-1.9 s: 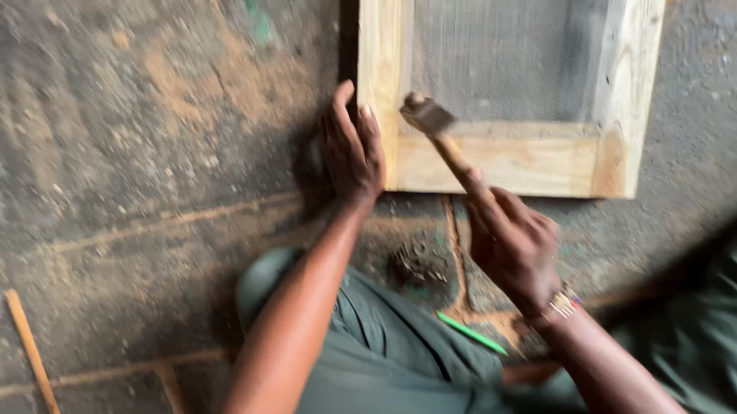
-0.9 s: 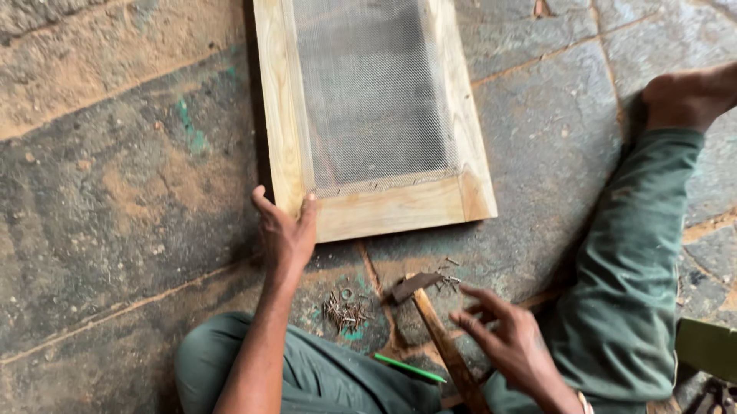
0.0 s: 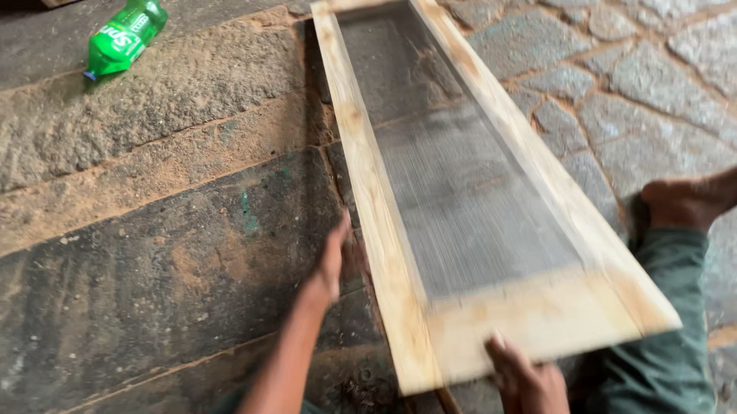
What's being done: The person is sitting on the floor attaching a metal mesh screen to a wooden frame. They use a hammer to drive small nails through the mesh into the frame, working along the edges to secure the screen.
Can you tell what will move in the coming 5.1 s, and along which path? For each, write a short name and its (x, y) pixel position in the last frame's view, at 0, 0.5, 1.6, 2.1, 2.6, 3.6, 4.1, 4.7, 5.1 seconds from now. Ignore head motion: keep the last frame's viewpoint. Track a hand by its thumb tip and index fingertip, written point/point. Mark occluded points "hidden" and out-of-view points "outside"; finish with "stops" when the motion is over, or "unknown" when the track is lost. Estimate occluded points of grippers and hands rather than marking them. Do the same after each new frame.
wooden frame with mesh screen: (455, 173) (474, 201) (318, 251) (318, 251) (318, 251) (318, 251) (318, 251) (316, 244) (310, 247)
hammer with wooden handle: (447, 402) (447, 402) (447, 402) outside (516, 377) (516, 381) (536, 364) (523, 337) (523, 337)
left hand: (345, 207)/(363, 232) (363, 191)/(363, 191) (330, 298)/(337, 313) (361, 352)/(360, 349) (380, 376)/(378, 374) (379, 407)/(379, 399) (385, 377)/(382, 371) (373, 354)/(380, 353) (374, 379)/(371, 377)
right hand: (500, 331)/(498, 326) (538, 341)/(529, 330) (489, 341)/(485, 329) outside/(469, 413) (511, 351)/(515, 349) (497, 351)/(510, 344) (514, 323)/(525, 322) (517, 225)/(543, 218) (507, 264)/(531, 249)

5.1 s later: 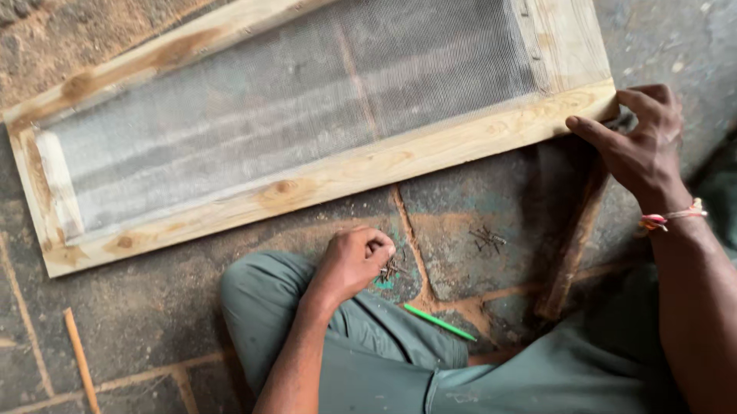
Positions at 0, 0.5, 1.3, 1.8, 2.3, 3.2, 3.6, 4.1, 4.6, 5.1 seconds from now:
wooden frame with mesh screen: (311, 103) (308, 120) (308, 120) (308, 120) (296, 112) (305, 112) stops
left hand: (389, 247)/(387, 245) (378, 246)/(375, 246) (383, 233)/(381, 228) (393, 227)/(395, 224) (393, 194)/(390, 192) (452, 124)/(447, 127) (453, 126)/(450, 127) stops
right hand: (567, 123)/(607, 102) (439, 231)/(430, 222) (406, 266)/(402, 249) (419, 224)/(421, 210) (567, 102)/(591, 113) (503, 147)/(489, 131) (498, 141)/(490, 129) (517, 132)/(531, 122) (555, 231)/(596, 215) (552, 230)/(595, 214)

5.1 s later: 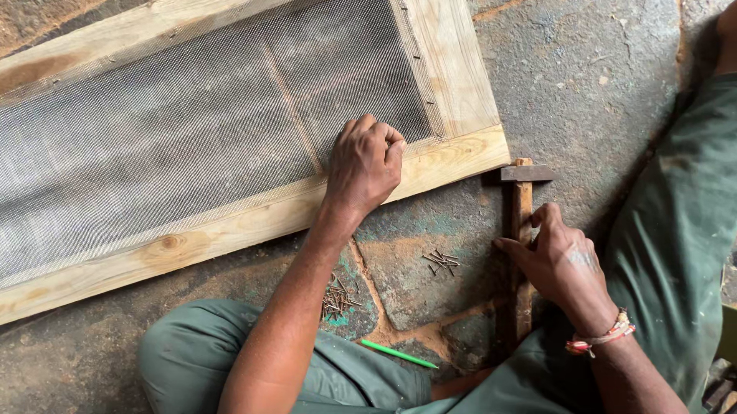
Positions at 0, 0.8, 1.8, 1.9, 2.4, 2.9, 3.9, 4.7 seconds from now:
hammer with wooden handle: (523, 244) (532, 247) (476, 192) (475, 189) (479, 189) (466, 175) (472, 188) (533, 207)
left hand: (399, 147)/(393, 148) (406, 149)/(400, 153) (400, 157)/(400, 150) (397, 159)/(401, 148) (392, 153)/(390, 140) (379, 152)/(375, 129) (380, 159)/(378, 131) (351, 149)/(350, 133)
right hand: (500, 242)/(538, 223) (530, 234)/(547, 229) (470, 184)/(462, 156) (472, 175)/(468, 148) (476, 172)/(464, 152) (476, 162)/(477, 142) (469, 175)/(469, 156) (523, 188)/(542, 168)

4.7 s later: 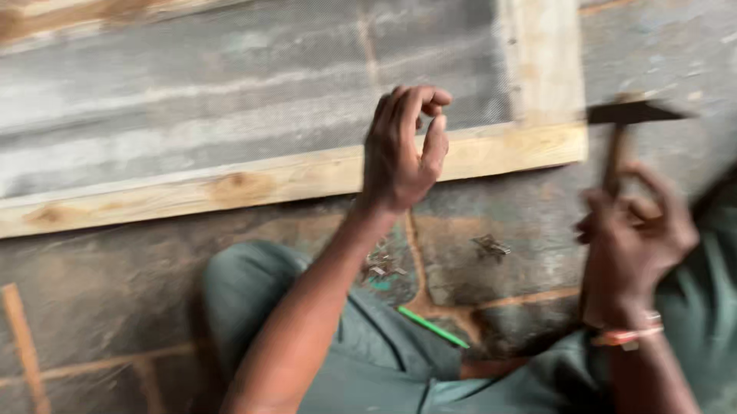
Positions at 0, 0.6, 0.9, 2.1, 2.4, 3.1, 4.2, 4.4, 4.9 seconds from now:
small nail: hidden hidden hidden hidden hidden (434, 156) (417, 178) (415, 182) (426, 158)
left hand: (436, 122)/(438, 106) (358, 242)/(355, 237) (360, 242)/(360, 234) (417, 130)/(422, 128) (416, 133)/(422, 129) (428, 158)/(425, 152) (418, 160)/(408, 163) (414, 195)/(419, 196) (414, 168)/(434, 162)
right hand: (591, 192)/(616, 175) (593, 186)/(632, 172) (593, 185)/(631, 171) (567, 169)/(595, 153) (444, 145)/(446, 127) (432, 164)/(437, 152) (414, 269)/(403, 259) (421, 250)/(418, 242) (450, 188)/(454, 176)

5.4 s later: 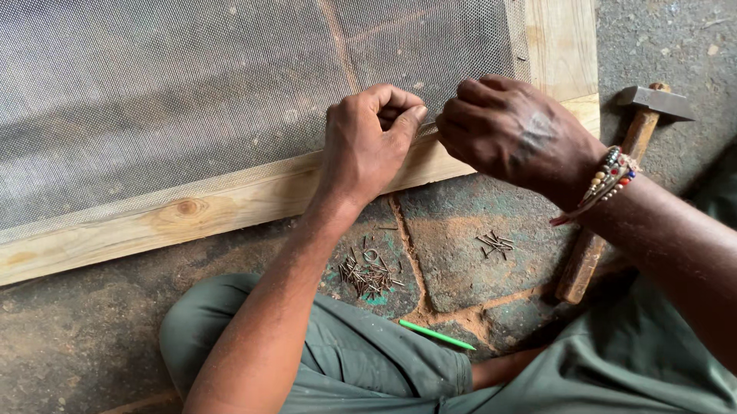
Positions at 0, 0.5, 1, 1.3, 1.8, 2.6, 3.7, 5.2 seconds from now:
hammer with wooden handle: (614, 190) (614, 190) (614, 190) (614, 190) (611, 189) (555, 80) (554, 72) (546, 184)
small nail: (424, 117) hidden hidden hidden (414, 123) (420, 118) (418, 121) (415, 135)
left hand: (419, 109)/(416, 110) (416, 112)/(410, 116) (413, 112)/(407, 119) (411, 121)/(406, 131) (410, 116)/(403, 126) (419, 121)/(406, 131) (415, 125)/(398, 130) (412, 131)/(406, 138)
right hand: (449, 137)/(449, 130) (456, 104)/(449, 102) (498, 131)/(505, 114) (605, 173)/(624, 160) (604, 176)/(633, 171) (512, 101)/(503, 61) (498, 85)/(481, 55) (506, 162)/(501, 140)

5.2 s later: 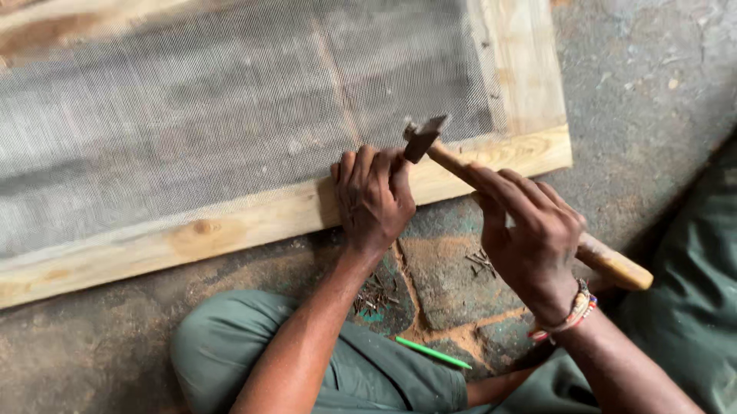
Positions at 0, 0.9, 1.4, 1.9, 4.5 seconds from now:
wooden frame with mesh screen: (265, 127) (265, 127) (265, 127) (265, 127) (270, 146)
hammer with wooden handle: (518, 205) (505, 209) (506, 212) (511, 211) (678, 102)
left hand: (402, 159)/(398, 166) (382, 156)/(379, 139) (381, 156)/(380, 137) (380, 164)/(377, 140) unknown
right hand: (484, 186)/(477, 167) (478, 193)/(476, 171) (480, 196)/(481, 171) (488, 199)/(469, 176) (573, 137)/(626, 88)

